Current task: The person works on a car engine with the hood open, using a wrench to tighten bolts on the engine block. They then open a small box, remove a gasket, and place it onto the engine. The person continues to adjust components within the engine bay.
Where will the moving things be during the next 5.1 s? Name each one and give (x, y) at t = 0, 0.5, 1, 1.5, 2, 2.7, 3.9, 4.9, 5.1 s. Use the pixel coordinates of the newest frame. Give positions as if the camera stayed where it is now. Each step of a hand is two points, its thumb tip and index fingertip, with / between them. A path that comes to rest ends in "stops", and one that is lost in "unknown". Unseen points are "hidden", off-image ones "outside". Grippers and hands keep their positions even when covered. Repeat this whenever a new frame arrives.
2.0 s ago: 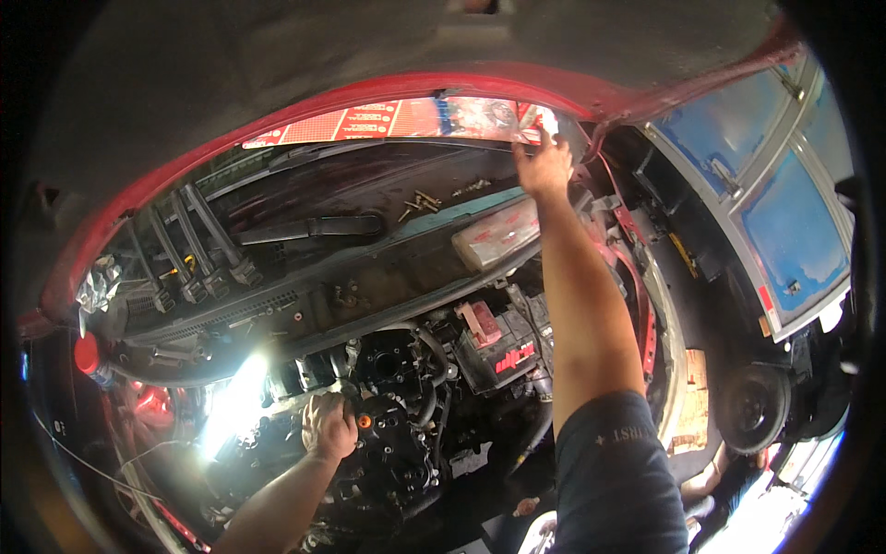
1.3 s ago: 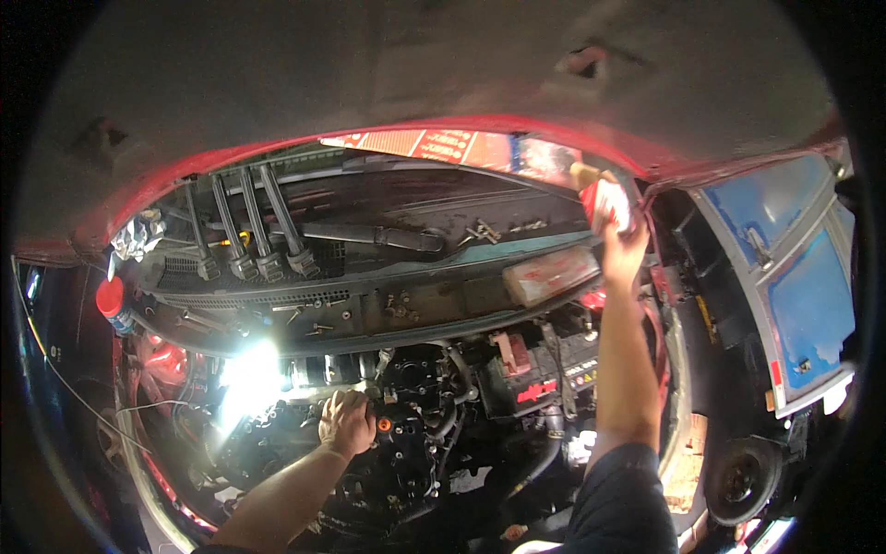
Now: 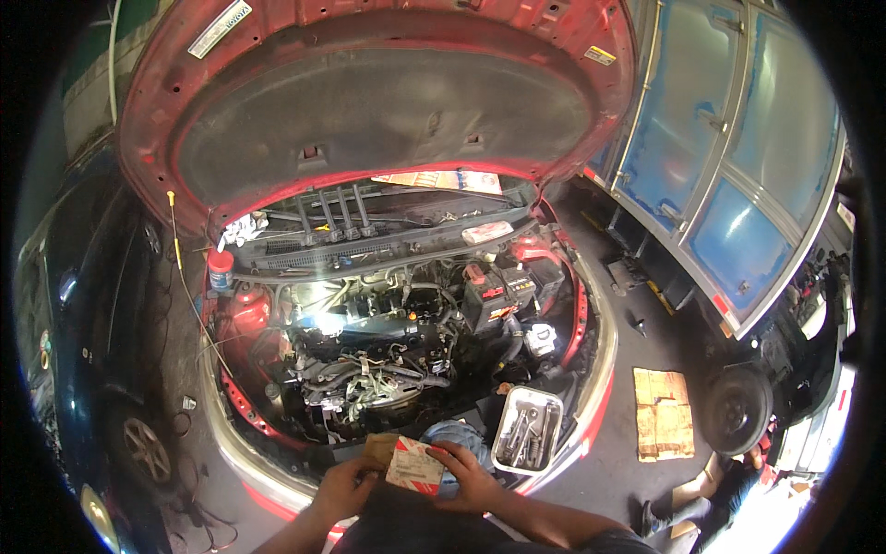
small red and white cardboard box: (411, 465) (418, 462) (420, 477) (402, 477) (424, 468) (403, 466) (424, 496) stops
clear plastic bag with red print: hidden hidden hidden hidden (393, 440) (354, 451) (371, 471) (387, 447) (376, 445)
left hand: (376, 477)/(378, 467) (393, 467)/(387, 449) (399, 486)/(390, 472) (386, 487)/(385, 464) (384, 458)/(390, 446) (355, 465)/(347, 434) (355, 477)/(349, 451) (340, 450)/(322, 438) (325, 439)/(308, 420)
right hand: (430, 498)/(429, 448) (432, 494)/(436, 446) (420, 503)/(430, 450) (406, 503)/(422, 451) (416, 493)/(449, 452) (401, 488)/(426, 456) (412, 480)/(403, 460) (416, 470)/(416, 455) (415, 467)/(413, 456)

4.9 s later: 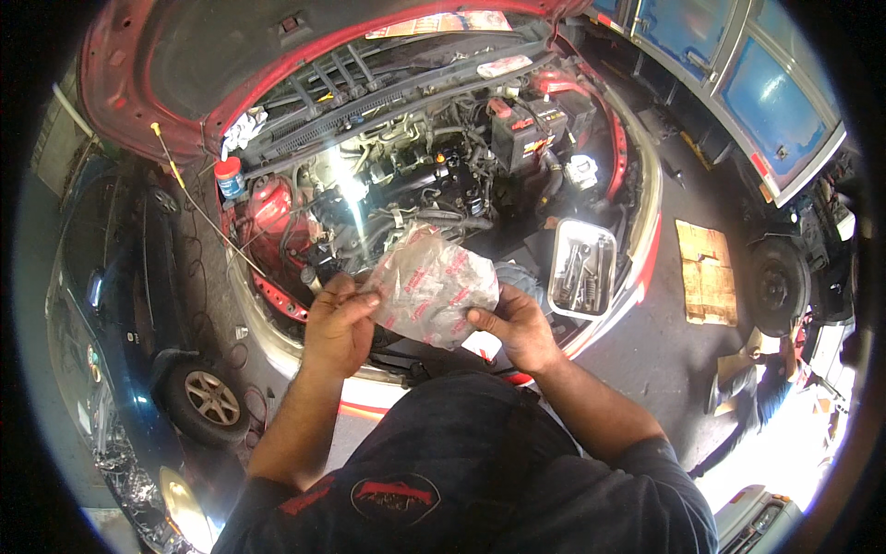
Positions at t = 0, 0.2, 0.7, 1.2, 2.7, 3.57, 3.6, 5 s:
clear plastic bag with red print: (431, 288) (417, 287) (414, 288) (429, 302) (436, 315) (446, 348) (446, 347) (436, 347)
left hand: (375, 302)/(353, 292) (355, 290)/(331, 272) (346, 291)/(344, 274) (400, 318)/(410, 311) (397, 319)/(401, 306) (413, 325)/(426, 334) (414, 325)/(426, 334) (389, 317)/(406, 325)
right hand: (468, 312)/(466, 296) (467, 309)/(463, 298) (467, 302)/(466, 299) (475, 302)/(469, 289) (480, 308)/(453, 298) (467, 325)/(448, 318) (467, 323)/(449, 316) (453, 377)/(438, 364)

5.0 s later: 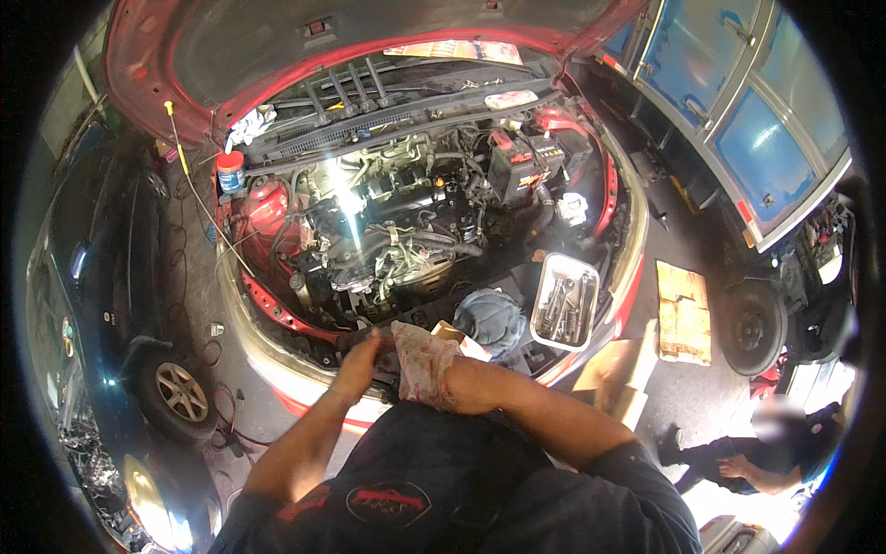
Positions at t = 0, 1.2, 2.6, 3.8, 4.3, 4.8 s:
clear plastic bag with red print: (424, 364) (418, 340) (423, 353) (437, 340) (434, 380) (412, 346)
left hand: (380, 331)/(395, 340) (398, 342)/(410, 325) (437, 365)/(425, 330) (378, 333)/(384, 321) (397, 345)/(404, 321) (373, 342)/(372, 334)
right hand: (439, 394)/(425, 381) (462, 338)/(449, 323) (456, 367)/(441, 348) (463, 328)/(467, 309) (445, 348)/(441, 334) (460, 353)/(458, 317)

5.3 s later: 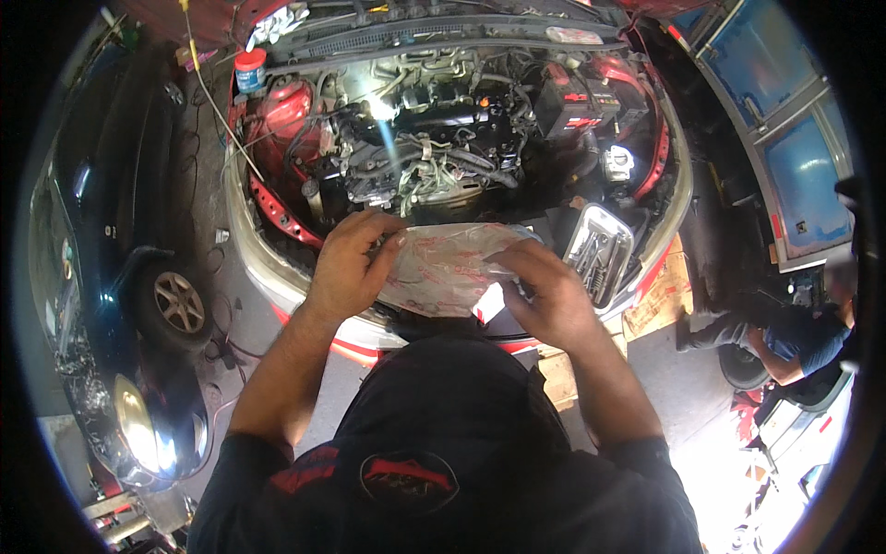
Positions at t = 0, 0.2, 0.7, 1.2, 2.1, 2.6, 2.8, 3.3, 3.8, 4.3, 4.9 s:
clear plastic bag with red print: (443, 269) (440, 290) (448, 297) (459, 304) (463, 313) (469, 308) (468, 306) (458, 305) (473, 293) (480, 307) (463, 326)
left hand: (395, 243)/(400, 231) (399, 264)/(404, 251) (409, 283)/(411, 269) (431, 291)/(427, 277) (431, 316)/(430, 304) (429, 327)/(424, 309) (454, 341)/(461, 303) (462, 321)/(457, 303) (437, 300)/(425, 275) (440, 323)/(444, 287) (453, 325)/(447, 304)
right hand: (502, 291)/(491, 260) (503, 309)/(493, 284) (490, 320)/(486, 307) (469, 304)/(479, 288) (494, 328)/(495, 301) (510, 330)/(515, 311) (496, 333)/(497, 310) (485, 323)/(485, 310) (502, 309)/(498, 293) (518, 303)/(508, 289) (495, 350)/(490, 335)

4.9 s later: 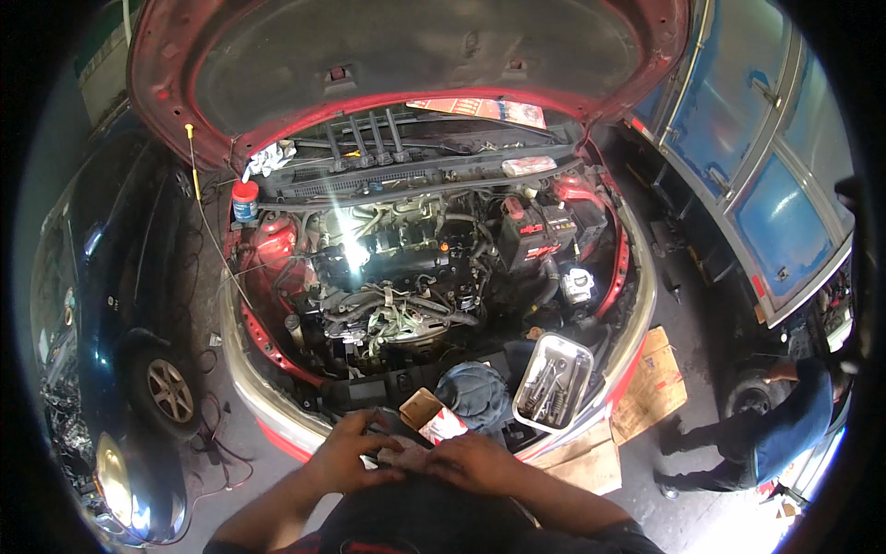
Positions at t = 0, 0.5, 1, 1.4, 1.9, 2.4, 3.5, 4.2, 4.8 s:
small red and white cardboard box: (433, 418) (433, 418) (433, 418) (434, 421) (407, 447) (426, 450) (438, 438) (443, 436) (444, 442)
clear plastic bag with red print: (404, 454) (445, 450) (478, 445) (459, 411) (411, 418) (433, 437) hidden hidden hidden
left hand: (393, 454)/(390, 437) (398, 443)/(393, 444) (388, 417)/(374, 416) (416, 420)/(403, 422) (404, 423)/(407, 428) (426, 433)/(431, 428) (404, 418)/(423, 426) (436, 437)/(431, 439) (435, 450)/(439, 446)
right hand: (432, 475)/(430, 462) (428, 447)/(428, 441) (492, 445)/(491, 445) (476, 424)/(476, 417) (416, 430)/(419, 410) (442, 455)/(441, 449) (446, 429)/(462, 416) (440, 442)/(438, 432) (458, 430)/(456, 419)

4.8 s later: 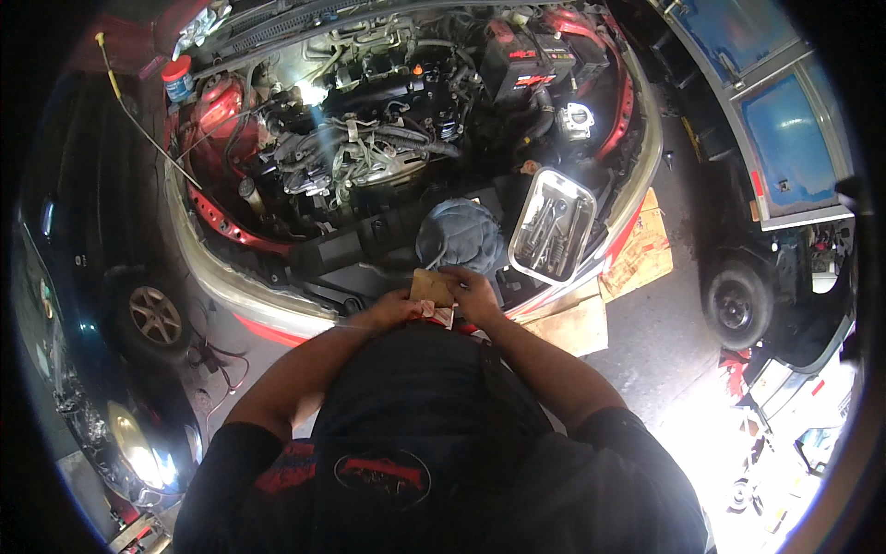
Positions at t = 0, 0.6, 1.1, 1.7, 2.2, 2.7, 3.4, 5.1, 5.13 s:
small red and white cardboard box: (433, 301) (434, 312) (421, 313) (419, 321) (437, 266) outside outside stops
left hand: (423, 308)/(427, 302) (422, 326)/(424, 303) (418, 296)/(417, 287) (413, 295)/(424, 300) (395, 266)/(399, 259) (352, 256)/(354, 248) (371, 213)/(371, 223) (388, 265)/(384, 249) (386, 263)/(381, 247)
right hand: (448, 283)/(444, 270) (444, 311)/(442, 295) (441, 297)/(442, 284) (431, 308)/(431, 300) (461, 254)/(462, 239) (487, 8)/(483, 12) (415, 164)/(408, 165) (454, 282)/(452, 266) (454, 281)/(452, 266)

